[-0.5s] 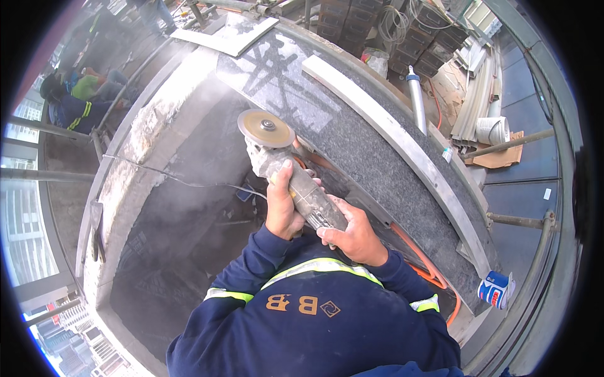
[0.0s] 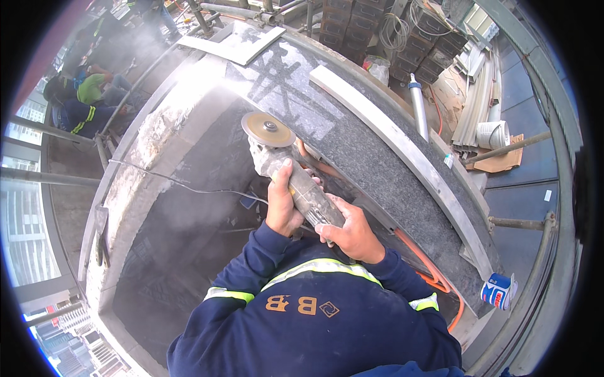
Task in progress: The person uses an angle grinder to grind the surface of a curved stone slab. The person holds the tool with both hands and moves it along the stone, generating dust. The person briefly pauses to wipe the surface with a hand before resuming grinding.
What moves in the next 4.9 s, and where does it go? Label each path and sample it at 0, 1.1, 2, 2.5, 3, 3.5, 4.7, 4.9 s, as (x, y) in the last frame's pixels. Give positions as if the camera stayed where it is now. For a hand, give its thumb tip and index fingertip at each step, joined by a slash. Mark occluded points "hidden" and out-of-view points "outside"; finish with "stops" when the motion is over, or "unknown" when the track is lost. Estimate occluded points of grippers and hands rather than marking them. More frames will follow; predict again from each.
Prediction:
dusty gray angle grinder: (293, 177) (290, 173) (311, 193) (310, 193) (302, 183) (293, 173) (314, 196) (315, 197)
left hand: (285, 162)/(302, 166) (282, 158)/(304, 164) (301, 184)/(319, 186) (304, 183)/(316, 183) (296, 173)/(308, 175) (289, 164)/(304, 168) (306, 183)/(321, 182) (310, 186)/(321, 187)
right hand: (318, 229)/(316, 199) (315, 223)/(311, 197) (342, 251)/(336, 220) (341, 249)/(336, 216) (331, 239)/(327, 206) (320, 228)/(317, 200) (340, 251)/(338, 218) (343, 254)/(340, 221)

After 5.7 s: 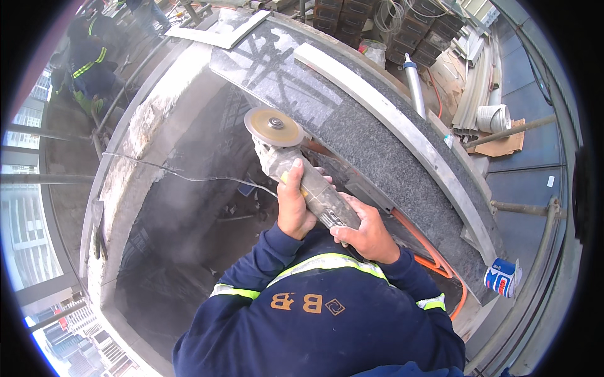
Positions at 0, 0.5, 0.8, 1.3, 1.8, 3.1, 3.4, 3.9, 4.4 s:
dusty gray angle grinder: (302, 172) (292, 165) (289, 161) (283, 154) (288, 161) (313, 182) (309, 178) (304, 171) (296, 164)
left hand: (293, 162)/(312, 165) (284, 156)/(303, 159) (279, 151)/(299, 154) (273, 141)/(296, 146) (278, 148)/(301, 153) (302, 170)/(322, 173) (302, 166)/(319, 168) (296, 159)/(311, 160) (290, 151)/(303, 154)
right hand: (335, 231)/(330, 198) (325, 222)/(321, 190) (319, 217)/(316, 185) (310, 207)/(308, 176) (317, 218)/(315, 187) (341, 242)/(338, 209) (339, 237)/(335, 205) (333, 230)/(329, 198) (324, 221)/(322, 189)

